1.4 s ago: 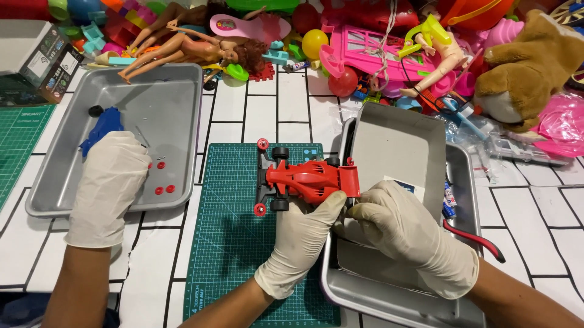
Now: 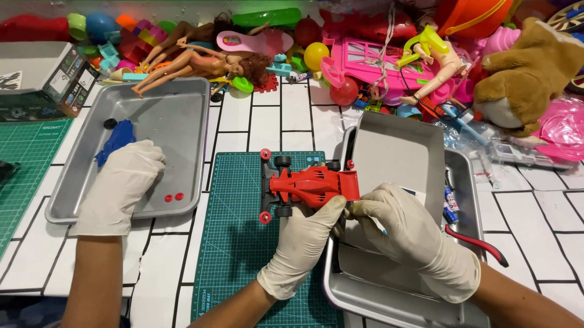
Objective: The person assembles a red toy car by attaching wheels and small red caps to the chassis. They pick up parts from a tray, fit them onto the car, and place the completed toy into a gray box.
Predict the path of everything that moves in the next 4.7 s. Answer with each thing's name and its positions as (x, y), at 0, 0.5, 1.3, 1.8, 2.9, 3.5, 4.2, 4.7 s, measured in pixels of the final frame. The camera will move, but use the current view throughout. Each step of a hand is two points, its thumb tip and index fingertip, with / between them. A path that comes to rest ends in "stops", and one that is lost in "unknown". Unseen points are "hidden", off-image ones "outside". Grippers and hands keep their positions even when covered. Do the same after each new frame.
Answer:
red toy car: (310, 186) (315, 185) (318, 190) (313, 185) (338, 190) (400, 203) (405, 230) (404, 227)
colorful sticker sheet: (407, 193) (407, 193) (400, 218) (402, 215) (392, 232) stops
left hand: (341, 194)/(335, 193) (344, 196)/(334, 211) (328, 189)/(331, 177) (340, 186)/(330, 171) (348, 200)/(343, 180) (411, 222)/(391, 191) (413, 224)/(386, 213) (374, 171)/(340, 139)
right hand: (364, 210)/(355, 207) (395, 181)/(390, 171) (379, 235)/(395, 187) (383, 200)/(390, 176) (416, 151)/(408, 124) (406, 150)/(405, 140) (414, 144)/(414, 132) (428, 136)/(424, 129)

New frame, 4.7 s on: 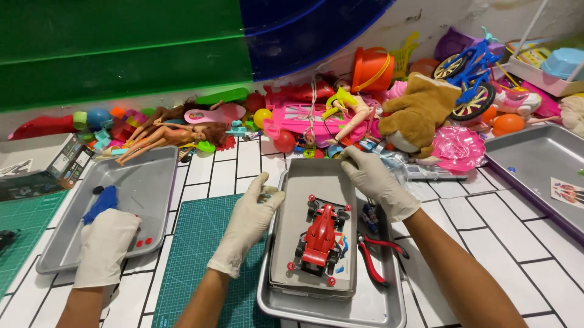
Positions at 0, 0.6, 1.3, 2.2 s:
red toy car: (320, 237) (319, 231) (264, 261) (294, 244)
gray cardboard box base: (316, 223) (319, 216) (256, 257) (295, 258)
Max Breaker box lid: (312, 293) (312, 293) (324, 238) (304, 179)
colorful sticker sheet: (340, 251) (345, 245) (295, 274) (311, 287)
left hand: (285, 194)/(266, 176) (284, 208)/(289, 181) (207, 244)/(230, 229) (243, 242)/(254, 223)
right hand: (342, 165)/(338, 160) (351, 153)/(348, 154) (341, 183)/(344, 188) (343, 186)/(370, 166)

